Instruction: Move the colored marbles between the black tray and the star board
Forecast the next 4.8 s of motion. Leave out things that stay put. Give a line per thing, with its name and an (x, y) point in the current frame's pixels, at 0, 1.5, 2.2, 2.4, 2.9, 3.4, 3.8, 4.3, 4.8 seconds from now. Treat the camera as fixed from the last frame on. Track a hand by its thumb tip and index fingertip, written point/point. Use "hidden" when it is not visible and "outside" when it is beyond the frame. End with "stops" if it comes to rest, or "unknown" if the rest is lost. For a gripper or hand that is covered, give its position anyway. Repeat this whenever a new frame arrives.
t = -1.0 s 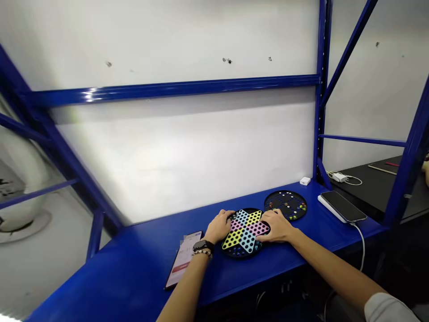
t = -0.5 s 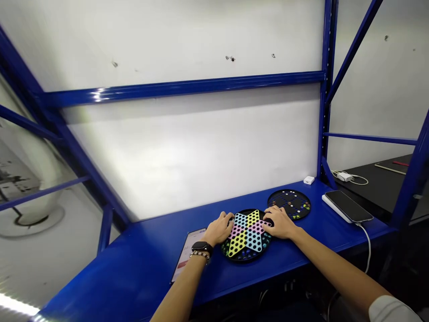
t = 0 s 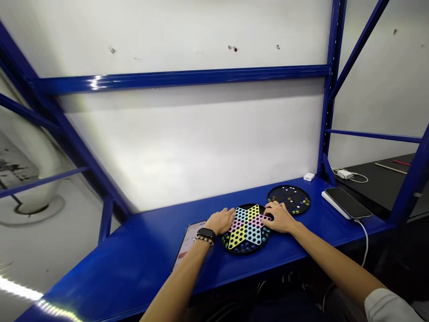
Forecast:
round star-pattern checkers board: (246, 228) (245, 229) (245, 229) (245, 227) (246, 224) (248, 221) (248, 222) (250, 219) (250, 219)

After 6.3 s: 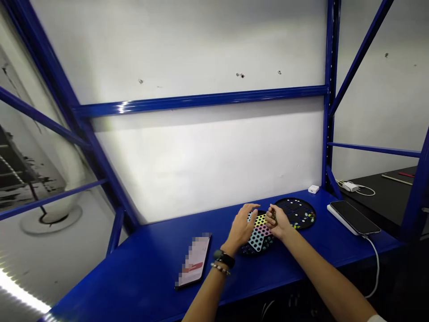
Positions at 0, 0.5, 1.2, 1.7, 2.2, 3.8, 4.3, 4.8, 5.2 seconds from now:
round star-pattern checkers board: (256, 234) (256, 234) (256, 234) (254, 232) (252, 232) (247, 233) (249, 232) (255, 236) (250, 233)
left hand: (258, 212)/(262, 210) (232, 238)/(235, 235) (260, 216)/(261, 217) (237, 231)/(238, 226) (241, 251)/(238, 250) (234, 234)/(235, 238) (231, 227)/(230, 235) (245, 220)/(245, 224) (231, 212)/(235, 225)
right hand: (268, 204)/(269, 211) (285, 205)/(288, 212) (259, 205)/(258, 218) (293, 202)/(295, 212) (267, 243)/(265, 230) (254, 230)/(256, 228) (254, 229)/(257, 228) (246, 215)/(244, 221) (264, 200)/(256, 208)

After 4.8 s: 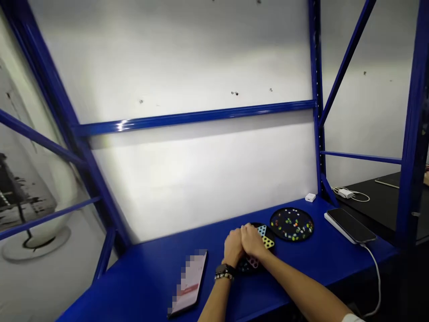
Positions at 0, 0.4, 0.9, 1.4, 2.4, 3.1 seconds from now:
left hand: (243, 230)/(243, 235) (228, 223)/(233, 236) (264, 218)/(263, 220) (259, 229)/(259, 222) (241, 250)/(243, 253) (248, 256)/(241, 240)
right hand: (243, 225)/(241, 231) (261, 208)/(253, 217) unknown

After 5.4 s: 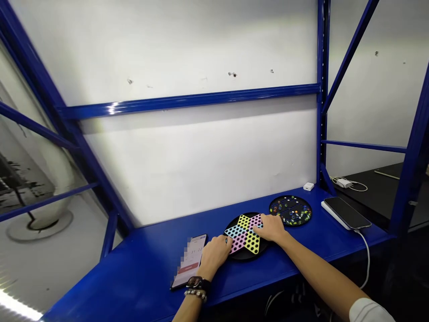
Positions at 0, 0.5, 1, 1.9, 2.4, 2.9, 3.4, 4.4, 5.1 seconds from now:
handful of colored marbles: hidden (263, 215) (267, 218) (261, 223) (275, 205) hidden hidden hidden hidden
left hand: (226, 242)/(228, 245) (221, 221)/(224, 234) (254, 214)/(256, 212) (235, 219)/(234, 222) (241, 222)/(241, 216) (243, 228)/(243, 222) (241, 230)/(243, 225) stops
right hand: (255, 226)/(262, 223) (255, 213)/(261, 216) (262, 209)/(264, 215) (256, 210)/(256, 220) (270, 201)/(274, 209) (252, 223)/(252, 215) (251, 232)/(247, 225) (290, 205)/(289, 207) (309, 207)/(304, 206)

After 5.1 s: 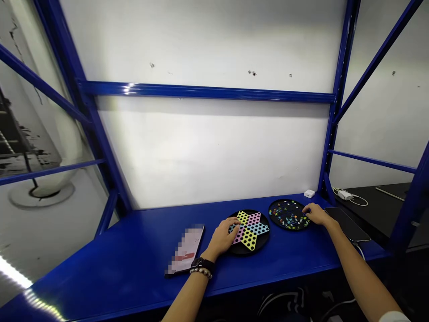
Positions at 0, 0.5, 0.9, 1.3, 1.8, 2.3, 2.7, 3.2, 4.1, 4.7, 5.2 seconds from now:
right hand: (309, 214)/(303, 213) (301, 197)/(299, 197) (292, 208)/(294, 210) (291, 212)/(291, 213) (291, 212)/(291, 213) (298, 196)/(299, 201) (296, 209)/(299, 212) unknown

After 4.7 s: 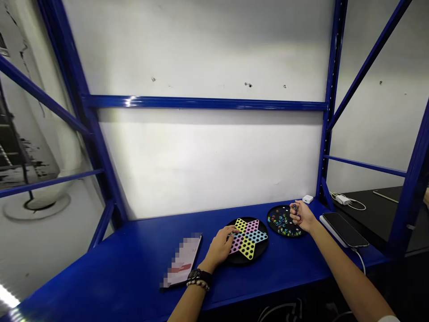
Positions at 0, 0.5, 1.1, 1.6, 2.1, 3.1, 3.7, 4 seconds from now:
right hand: (294, 201)/(292, 207) (285, 218)/(285, 220) (292, 200)/(289, 205) (284, 221)/(284, 222) (297, 214)/(295, 215) (306, 217)/(305, 217) (291, 215)/(289, 217) (261, 239)/(259, 242)

